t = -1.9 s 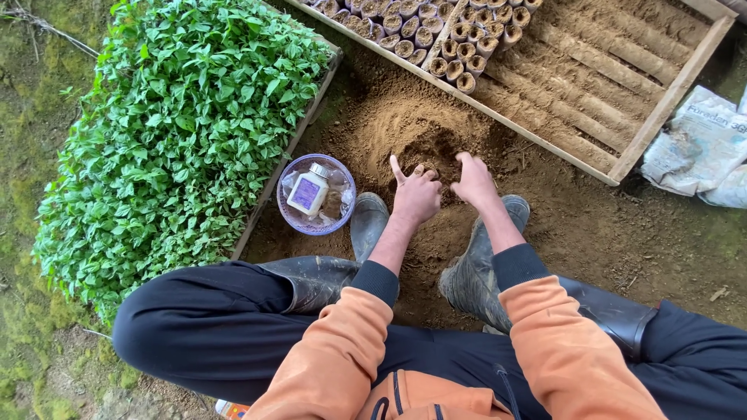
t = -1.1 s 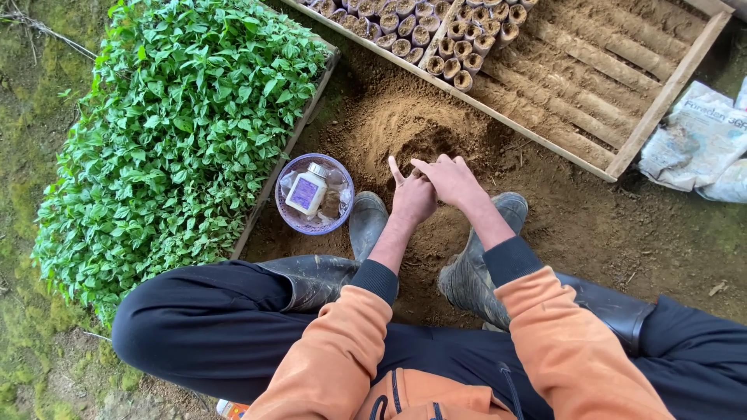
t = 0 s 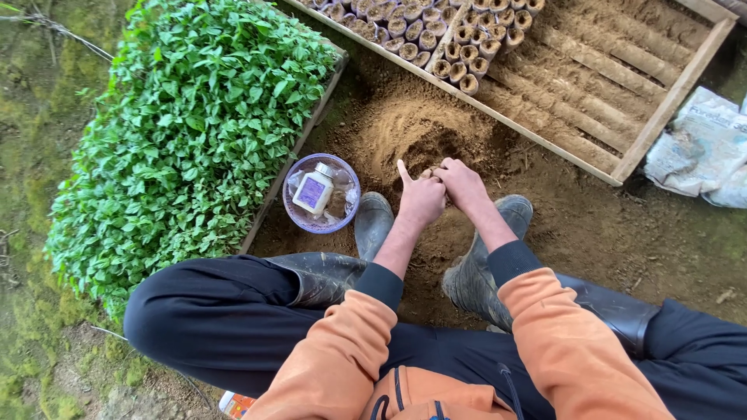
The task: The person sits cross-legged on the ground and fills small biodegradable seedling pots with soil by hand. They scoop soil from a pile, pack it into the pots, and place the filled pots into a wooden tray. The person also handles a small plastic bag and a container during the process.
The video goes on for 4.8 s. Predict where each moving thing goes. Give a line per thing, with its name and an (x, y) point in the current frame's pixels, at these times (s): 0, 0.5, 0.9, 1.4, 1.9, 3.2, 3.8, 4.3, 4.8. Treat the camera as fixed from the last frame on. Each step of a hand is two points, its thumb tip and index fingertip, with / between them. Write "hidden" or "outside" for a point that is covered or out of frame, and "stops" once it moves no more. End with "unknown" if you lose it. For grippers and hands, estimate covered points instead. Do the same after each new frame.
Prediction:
small soil-filled plastic seedling bag: (431, 176) (430, 178) (436, 166) (436, 173) (400, 173) (434, 167) (430, 168) stops
left hand: (440, 195)/(438, 192) (411, 163)/(436, 174) (423, 151)/(441, 165) (423, 158)/(440, 168) (392, 159)/(401, 166) (429, 158)/(443, 158) (423, 157)/(435, 166) stops
right hand: (442, 183)/(438, 179) (440, 177)/(438, 174) (438, 179)/(435, 171) (433, 186)/(432, 166) (427, 194)/(428, 161) (428, 183)/(426, 162) (431, 186)/(428, 166) (433, 182)/(429, 158) (432, 180)/(433, 162)

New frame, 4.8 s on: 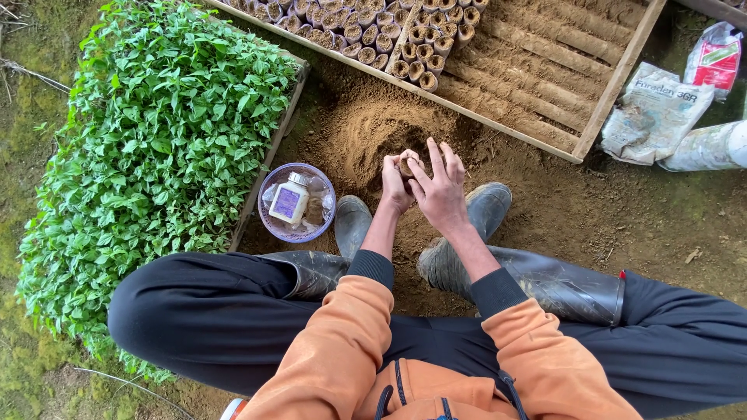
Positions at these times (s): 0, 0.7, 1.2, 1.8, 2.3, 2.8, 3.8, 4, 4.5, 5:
small soil-filled plastic seedling bag: (406, 166) (411, 166) (408, 172) (417, 179) (483, 80) (466, 47) (465, 54) stops
left hand: (396, 153)/(415, 159) (399, 160)/(414, 166) (390, 161)/(418, 162) (401, 157)/(435, 154) (444, 213)/(441, 189) (444, 219)/(437, 199) stops
right hand: (411, 177)/(410, 159) (414, 180)/(409, 161) (413, 191)/(412, 164) (421, 193)/(424, 178) (477, 94)/(480, 83) (460, 68)/(468, 44) (459, 71)/(463, 62) (459, 70)/(464, 59) (459, 73)/(465, 57) (462, 76)/(467, 58)

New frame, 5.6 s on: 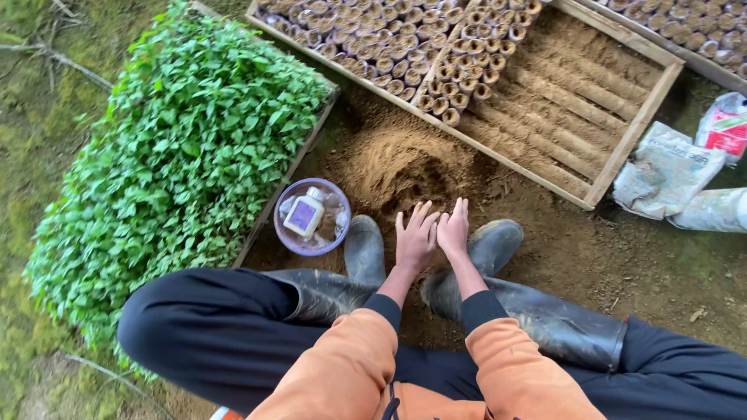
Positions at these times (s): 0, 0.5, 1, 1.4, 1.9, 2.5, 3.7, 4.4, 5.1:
small clear plastic seedling bag: hidden hidden hidden hidden (338, 224) (340, 211) (436, 195) (444, 181) (446, 183)
left hand: (434, 223)/(439, 211) (425, 181)/(436, 189) (339, 218)/(343, 217) (346, 223)/(346, 220) (336, 225)/(339, 221) (333, 212)/(337, 210) (422, 180)/(418, 158) (432, 186)/(430, 165) (417, 186)/(414, 170)
right hand: (446, 216)/(459, 197) (445, 228)/(436, 196) (410, 194)/(407, 179) (391, 193)/(385, 183) (342, 226)/(347, 224) (346, 203)/(340, 188) (441, 195)/(443, 192) (449, 182)/(449, 183) (457, 183)/(456, 183)

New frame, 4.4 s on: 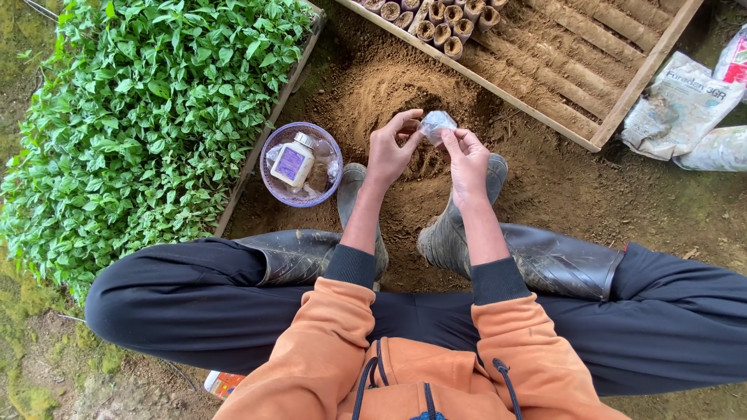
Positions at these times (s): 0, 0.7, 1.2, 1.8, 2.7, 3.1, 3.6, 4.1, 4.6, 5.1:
small clear plastic seedling bag: (437, 127) (438, 130) (428, 134) (423, 144) (378, 132) (411, 142) (416, 158) (410, 157) (414, 161) (406, 156)
left hand: (424, 133)/(422, 109) (408, 134)/(404, 117) (417, 132)/(404, 115) (423, 142)/(415, 121) (349, 117)/(339, 88) (409, 153)/(416, 134) (427, 175)/(430, 168) (420, 183)/(421, 177) (421, 181)/(423, 179) (417, 181)/(416, 175)
right hand: (442, 128)/(443, 129) (451, 129)/(449, 129) (437, 136)/(436, 137) (418, 150)/(420, 145) (397, 165)/(425, 124) (427, 146)/(421, 133) (433, 156)/(417, 132) (434, 164)/(431, 134) (429, 166)/(413, 141) (429, 171)/(434, 135)

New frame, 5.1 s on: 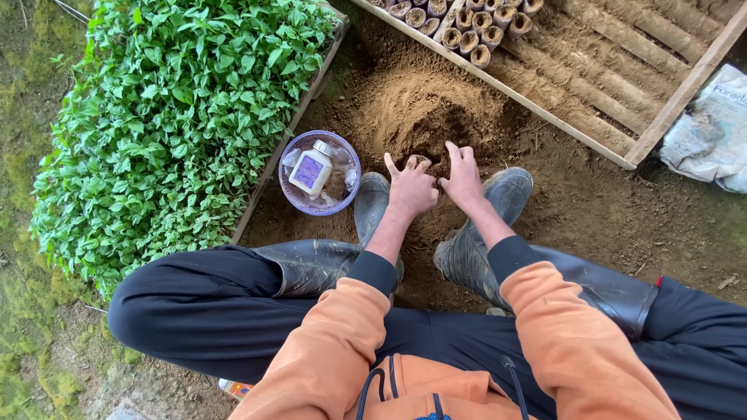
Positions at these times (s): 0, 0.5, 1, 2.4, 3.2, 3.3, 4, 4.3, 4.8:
right hand: (441, 180)/(448, 143) (438, 173)/(423, 151) (433, 177)/(435, 140) (436, 169)/(420, 160) (446, 166)/(441, 151) (440, 168)/(435, 149) (443, 165)/(439, 144) (437, 173)/(423, 158) (435, 177)/(431, 149)

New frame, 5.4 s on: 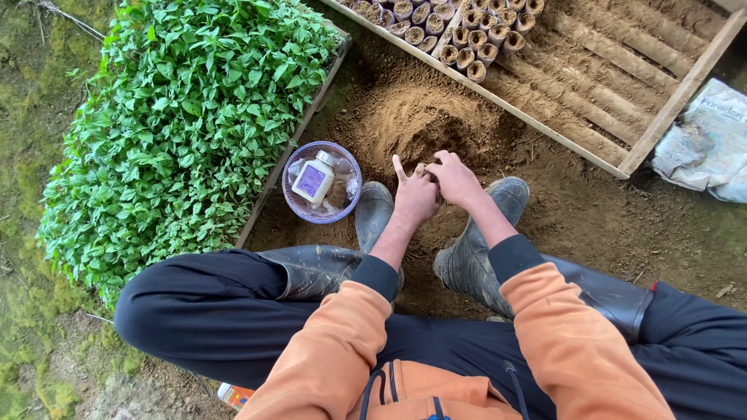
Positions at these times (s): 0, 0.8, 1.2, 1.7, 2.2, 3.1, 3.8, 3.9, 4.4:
small clear plastic seedling bag: (425, 173) (425, 171) (426, 172) (428, 164) (407, 163) (425, 167) (426, 165) (421, 167) (415, 162)
left hand: (433, 197)/(430, 188) (434, 196)/(432, 183) (417, 185)/(419, 184) (414, 154)/(430, 155) (399, 151)/(410, 152) (418, 155)/(431, 156) (420, 151)/(431, 155) (418, 153)/(426, 157) (409, 148)/(421, 151)
right hand: (443, 182)/(432, 173) (436, 179)/(429, 171) (436, 171)/(435, 171) (432, 174)/(430, 172) (436, 187)/(449, 154) (427, 176)/(427, 159) (421, 177)/(420, 164) (424, 174)/(421, 158) (443, 165)/(435, 160)

